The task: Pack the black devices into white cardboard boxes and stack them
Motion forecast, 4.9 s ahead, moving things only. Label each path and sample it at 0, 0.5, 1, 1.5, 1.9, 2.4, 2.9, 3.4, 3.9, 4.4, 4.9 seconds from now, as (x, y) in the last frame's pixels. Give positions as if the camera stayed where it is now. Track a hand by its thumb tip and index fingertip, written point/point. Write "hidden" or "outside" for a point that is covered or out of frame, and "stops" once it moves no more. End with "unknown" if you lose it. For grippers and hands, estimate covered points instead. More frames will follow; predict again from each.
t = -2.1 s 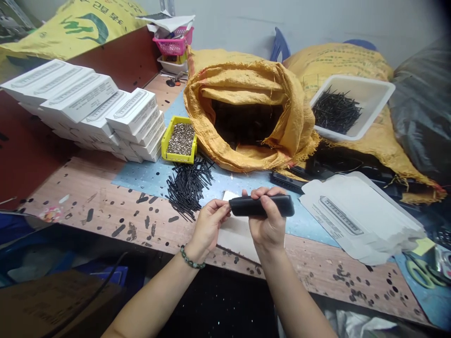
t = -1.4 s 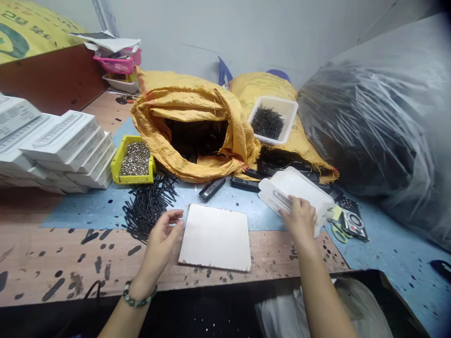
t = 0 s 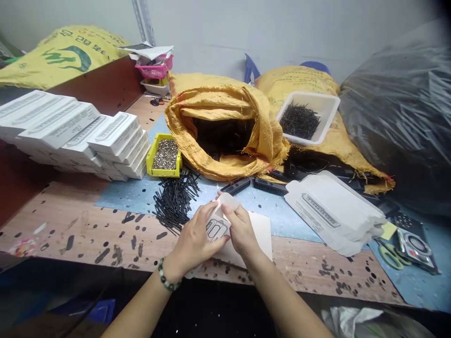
black device: (236, 187) (236, 187) (236, 187) (196, 187) hidden hidden hidden hidden hidden hidden hidden
white cardboard box: (217, 223) (209, 223) (146, 228) (174, 207) (148, 202) (174, 214) (187, 217) (188, 202) (66, 112) (85, 121) (85, 121)
black device: hidden hidden hidden hidden hidden hidden hidden hidden hidden (217, 145) (233, 200)
left hand: (223, 238)/(216, 206) (218, 229)/(213, 210) (186, 225)/(174, 194) (178, 214)/(177, 196) (151, 212)/(143, 196) (175, 222)/(180, 200) (196, 227)/(190, 203) (194, 209)/(188, 188) (94, 119)/(85, 114) (175, 158)/(178, 157) (184, 180)/(187, 178)
right hand: (225, 204)/(217, 195) (215, 226)/(211, 220) (218, 197)/(210, 193) (204, 191)/(205, 169) (195, 187)/(194, 189) (185, 200)/(185, 203) (188, 213)/(181, 199) (195, 202)/(189, 189) (211, 149)/(210, 138) (219, 149)/(219, 144) (233, 203)/(236, 193)

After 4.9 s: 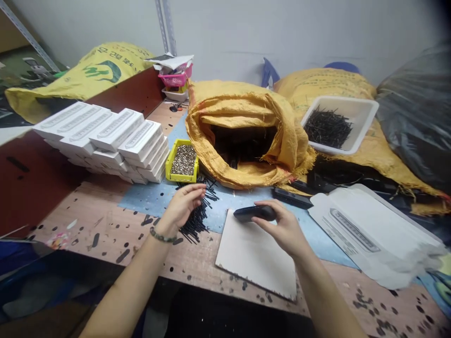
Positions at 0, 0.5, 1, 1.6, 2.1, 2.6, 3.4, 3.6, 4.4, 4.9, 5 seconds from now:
black device: (254, 213) (257, 219) (260, 221) (257, 222) (260, 224) (264, 234) (275, 220) (269, 221) (252, 204) stops
white cardboard box: (366, 233) (366, 233) (366, 233) (366, 233) (366, 233) (366, 233) (366, 233) (366, 233) (236, 226) (230, 288) (229, 293)
left hand: (203, 189)/(206, 186) (223, 224)/(219, 223) (222, 226)/(220, 222) (224, 225)/(221, 223) (230, 227)/(225, 231) (234, 229)/(233, 233) (217, 225)/(218, 216) (227, 234)/(229, 223) (254, 234)/(256, 216) (249, 278)/(268, 288) (250, 272)/(264, 277)
right hand: (254, 217)/(257, 206) (262, 214)/(264, 209) (272, 209)/(274, 210) (272, 211)/(272, 211) (270, 213)/(273, 216) (265, 227)/(273, 225) (274, 207)/(275, 210) (287, 210)/(277, 209) (258, 265)/(251, 241) (259, 251)/(239, 230) (250, 249)/(228, 239)

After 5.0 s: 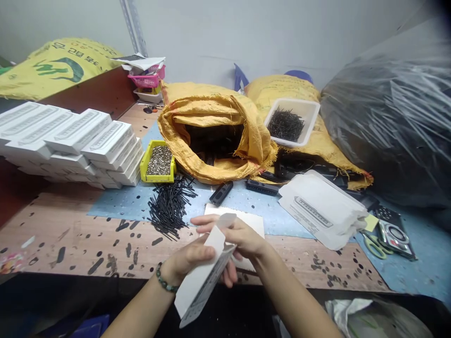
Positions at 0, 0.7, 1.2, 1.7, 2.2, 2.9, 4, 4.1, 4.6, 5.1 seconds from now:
black device: (221, 192) (221, 192) (221, 192) (196, 188) (149, 199) hidden (179, 208) (183, 205) hidden hidden
white cardboard box: (204, 272) (201, 218) (127, 231) (170, 211) (144, 203) (148, 207) (173, 221) (178, 213) (175, 213) (168, 203)
left hand: (216, 244)/(232, 250) (214, 223)/(205, 209) (180, 227)/(165, 196) (172, 218)/(167, 203) (149, 216)/(141, 200) (146, 220)/(145, 205) (187, 231)/(166, 195) (191, 228)/(169, 195) (185, 220)/(179, 199) (185, 208)/(172, 186)
right hand: (216, 227)/(199, 223) (205, 223)/(201, 218) (210, 196)/(203, 193) (207, 185)/(217, 164) (192, 190)/(189, 191) (194, 194)/(195, 197) (189, 194)/(187, 186) (196, 190)/(191, 186) (178, 208)/(169, 195) (180, 209)/(170, 194)

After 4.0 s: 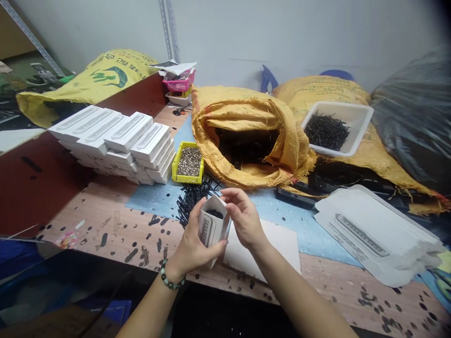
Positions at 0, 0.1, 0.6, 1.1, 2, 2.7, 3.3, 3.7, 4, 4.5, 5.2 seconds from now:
white cardboard box: (213, 228) (218, 221) (215, 220) (212, 210) (135, 125) stops
black device: hidden hidden hidden hidden hidden hidden hidden (271, 173) (262, 211) (267, 218) (266, 207)
left hand: (221, 239)/(202, 200) (225, 237)/(206, 200) (219, 228)/(217, 206) (223, 215)/(215, 193) (140, 133)/(133, 125) (190, 159)/(193, 156) (197, 155)/(195, 156) (201, 169)/(200, 168) (234, 218)/(229, 216) (241, 220)/(236, 221) (198, 180)/(199, 176)
right hand: (231, 203)/(225, 194) (239, 199)/(229, 193) (220, 216)/(209, 201) (221, 217)/(215, 201) (300, 202)/(294, 195) (272, 174)/(266, 170) (240, 169)/(244, 163) (266, 167)/(263, 166) (275, 203)/(267, 199) (271, 208)/(278, 207) (257, 212)/(258, 210)

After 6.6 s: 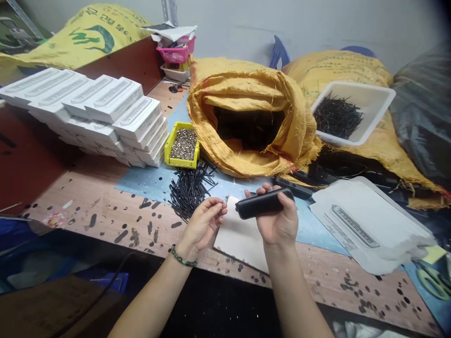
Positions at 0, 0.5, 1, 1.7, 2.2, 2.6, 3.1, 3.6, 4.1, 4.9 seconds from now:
black device: (264, 203) (260, 208) (261, 208) (253, 186) (253, 186) (253, 186) (253, 186) (253, 186) (225, 181) (194, 176)
white cardboard box: (364, 224) (364, 224) (364, 224) (364, 224) (320, 205) (245, 239) (230, 274) (239, 225) (199, 213) (187, 188)
left hand: (225, 205)/(221, 204) (226, 207)/(223, 206) (230, 208)/(227, 212) (223, 207)/(220, 195) (275, 233)/(264, 205) (262, 247)/(261, 222) (250, 253)/(257, 246) (237, 228)/(244, 207) (209, 232)/(182, 180) (187, 194)/(179, 180)
right hand: (279, 191)/(278, 190) (269, 196)/(275, 196) (261, 199)/(272, 199) (308, 206)/(326, 192) (340, 232)/(334, 223) (263, 233)/(260, 219) (251, 226)/(231, 211) (250, 219)/(242, 206) (236, 186)/(230, 178) (205, 179)/(209, 169)

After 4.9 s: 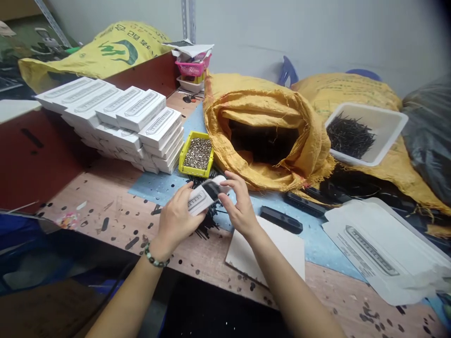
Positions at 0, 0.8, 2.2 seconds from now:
white cardboard box: (202, 198) (207, 214) (222, 204)
left hand: (202, 205)/(196, 190) (209, 232)/(207, 199) (225, 212)/(220, 182)
right hand: (224, 191)/(227, 181) (225, 208)/(221, 188) (230, 207)/(224, 194)

